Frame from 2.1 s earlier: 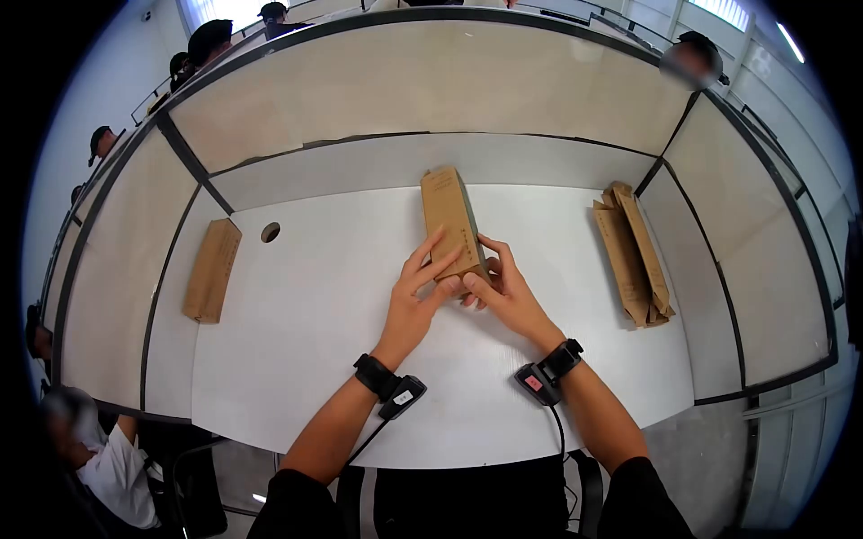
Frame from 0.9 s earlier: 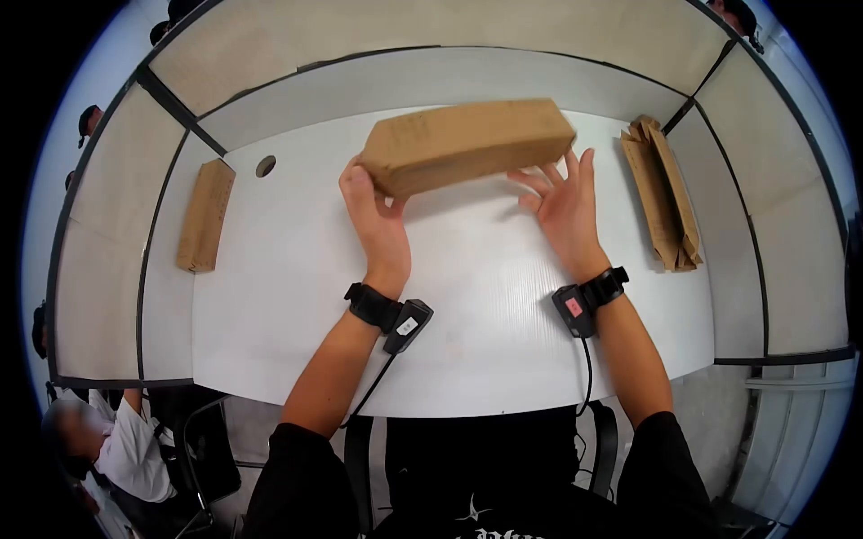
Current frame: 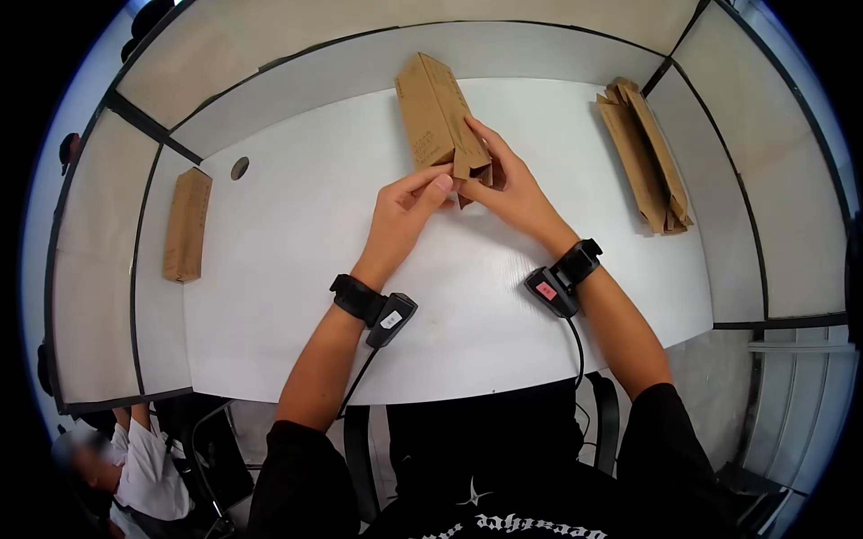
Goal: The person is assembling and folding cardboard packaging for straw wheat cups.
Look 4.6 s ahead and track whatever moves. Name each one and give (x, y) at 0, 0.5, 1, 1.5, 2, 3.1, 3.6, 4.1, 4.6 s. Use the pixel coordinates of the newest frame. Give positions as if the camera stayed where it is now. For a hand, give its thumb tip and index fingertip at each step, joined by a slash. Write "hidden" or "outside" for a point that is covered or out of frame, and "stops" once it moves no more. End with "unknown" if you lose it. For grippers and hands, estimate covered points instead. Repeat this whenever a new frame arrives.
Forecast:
long brown cardboard cup box: (440, 119) (411, 116) (421, 120) (421, 122) (423, 121) (429, 128) (413, 136) (411, 133) (407, 142)
left hand: (446, 176)/(454, 165) (412, 162)/(400, 144) (394, 162)/(366, 142) (403, 178)/(378, 130) (410, 177)/(394, 132) (423, 181)/(397, 139) (426, 180)/(388, 133) (426, 182)/(410, 141) (426, 185)/(393, 135)
right hand: (459, 181)/(467, 120) (456, 176)/(456, 139) (452, 191)/(453, 142) (460, 179)/(457, 143) (461, 179)/(460, 138) (454, 197)/(455, 148) (448, 200)/(451, 160) (458, 179)/(452, 156) (457, 180)/(463, 180)

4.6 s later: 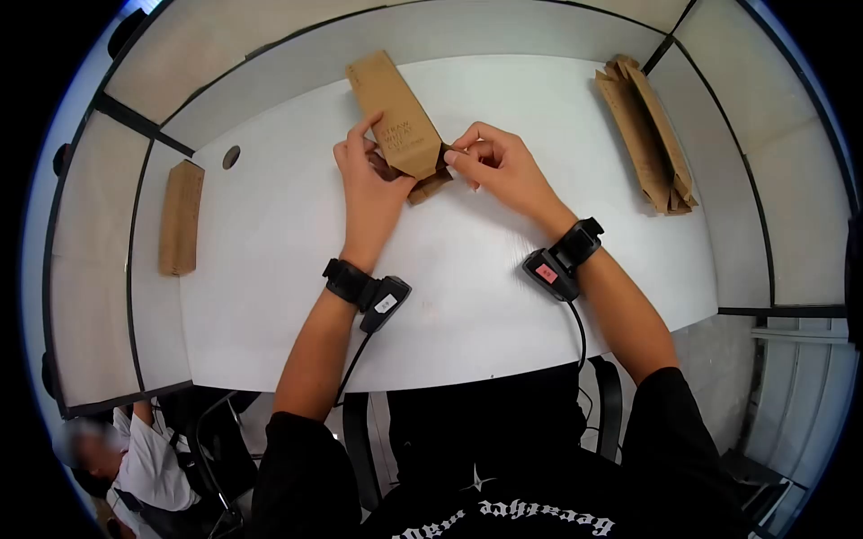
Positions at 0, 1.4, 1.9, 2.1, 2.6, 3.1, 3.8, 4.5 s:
long brown cardboard cup box: (396, 120) (426, 93) (430, 89) (429, 95) (431, 101) stops
left hand: (418, 164)/(383, 114) (416, 151)/(388, 121) (384, 130)/(388, 127) (378, 132)/(381, 122) (375, 137)/(375, 129) (389, 138)/(374, 130) (400, 150)/(387, 133) (402, 152)/(394, 135)
right hand: (450, 158)/(457, 158) (452, 152)/(457, 150) (455, 140)/(463, 143) (454, 148)/(463, 151) (449, 159)/(463, 160) (456, 146)/(467, 148) stops

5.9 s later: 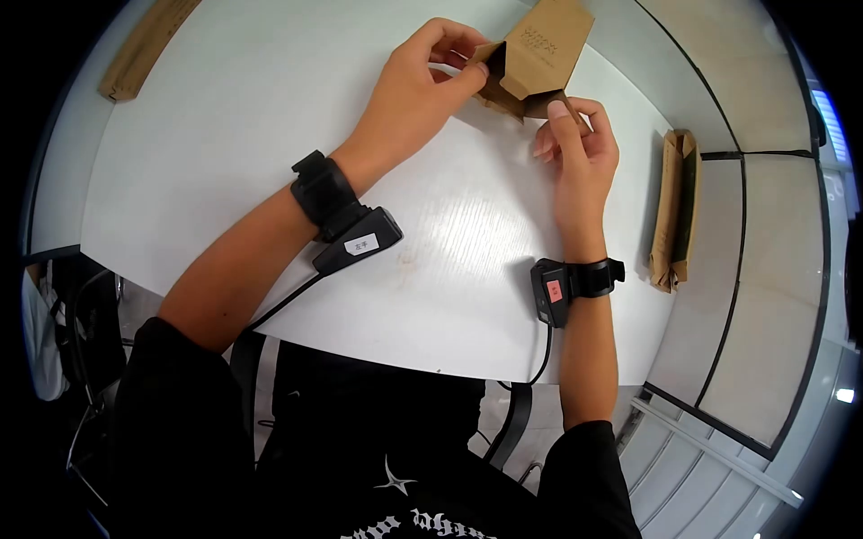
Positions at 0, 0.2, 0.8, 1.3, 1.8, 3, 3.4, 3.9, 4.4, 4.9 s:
long brown cardboard cup box: (542, 47) (546, 47) (529, 78) (536, 69) (531, 71) (539, 61) (538, 61) (551, 48) (562, 41) (554, 39)
left hand: (483, 69)/(482, 46) (482, 67)/(484, 48) (477, 68)/(478, 48) (482, 65)/(481, 48) (478, 65)/(477, 49) (478, 69)/(477, 49) (476, 68)/(478, 49) (487, 71)/(481, 44) (495, 43)/(496, 30) (509, 63)/(525, 31)

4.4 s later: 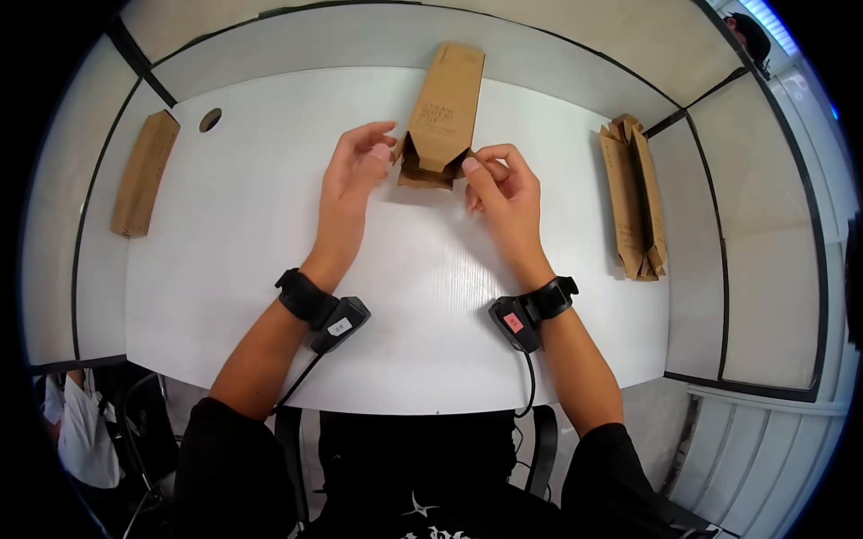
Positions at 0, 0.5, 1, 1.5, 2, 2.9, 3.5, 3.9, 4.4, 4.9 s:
long brown cardboard cup box: (445, 110) (432, 116) (428, 118) (427, 119) (432, 128) stops
left hand: (383, 148)/(390, 127) (401, 158)/(408, 121) (413, 176)/(414, 133) (399, 156)/(414, 144) (393, 159)/(415, 152) (408, 174)/(426, 152) (405, 186)/(421, 137) (412, 190)/(403, 122) (400, 172)/(406, 117) (400, 189)/(411, 129)
right hand: (465, 164)/(471, 166) (457, 172)/(460, 173) (448, 180)/(454, 178) (442, 184)/(467, 126) (435, 196)/(456, 123) (442, 189)/(457, 127) (456, 176)/(462, 129) (447, 187)/(451, 131) (434, 203)/(456, 122) (455, 181)/(454, 126)

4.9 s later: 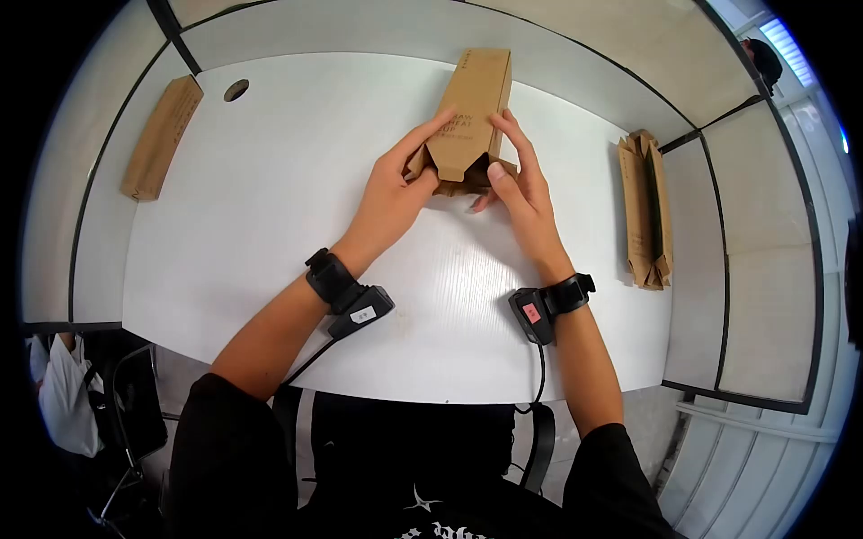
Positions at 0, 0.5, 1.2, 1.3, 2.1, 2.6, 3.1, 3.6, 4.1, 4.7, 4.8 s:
left hand: (433, 173)/(451, 116) (428, 169)/(460, 127) (438, 163)/(459, 133) (444, 168)/(459, 137) (445, 159)/(468, 126) (451, 168)/(462, 144) (444, 160)/(458, 135) (462, 176)/(457, 138) (461, 171)/(462, 142) (456, 167)/(454, 129) (449, 149)/(445, 120)
right hand: (490, 170)/(493, 118) (490, 172)/(483, 128) (466, 193)/(482, 133) (474, 187)/(487, 136) (487, 181)/(498, 126) (488, 174)/(492, 130) (487, 176)/(492, 126) (490, 181)/(493, 127) (475, 177)/(495, 133) (491, 167)/(501, 130) (504, 159)/(498, 133)

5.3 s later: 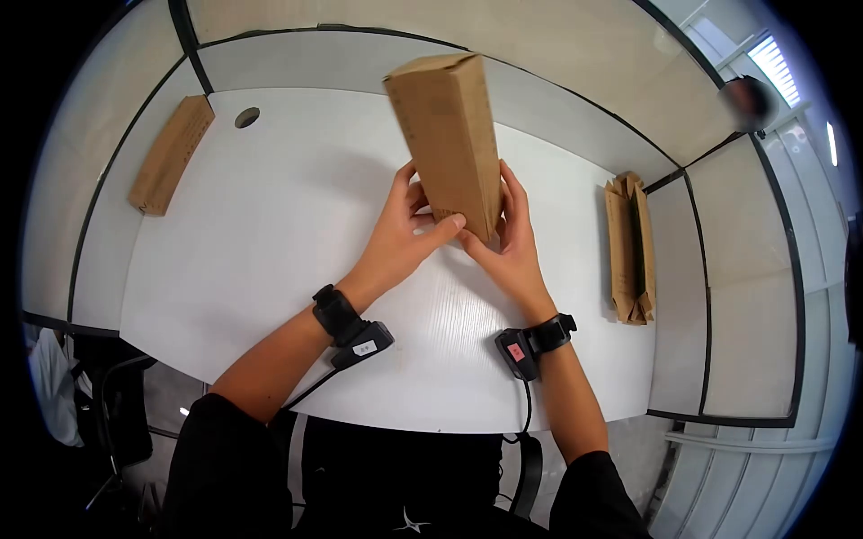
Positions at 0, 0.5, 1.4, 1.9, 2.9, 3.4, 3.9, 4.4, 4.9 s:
long brown cardboard cup box: (450, 146) (468, 166) (463, 163) (452, 163) (464, 194) (474, 192) (485, 165) stops
left hand: (458, 220)/(428, 161) (401, 165)/(360, 142) (370, 153)/(359, 129) (357, 158)/(371, 150) (384, 160)/(376, 132) (434, 180)/(409, 129) (467, 220)/(456, 153) (463, 216)/(460, 168) (457, 209)/(463, 181)
right hand: (462, 235)/(501, 162) (566, 195)/(552, 173) (561, 199)/(598, 171) (519, 212)/(562, 169) (526, 217)/(537, 179) (529, 221)/(536, 164) (483, 227)/(495, 174) (474, 231)/(490, 177) (504, 212)/(486, 178)

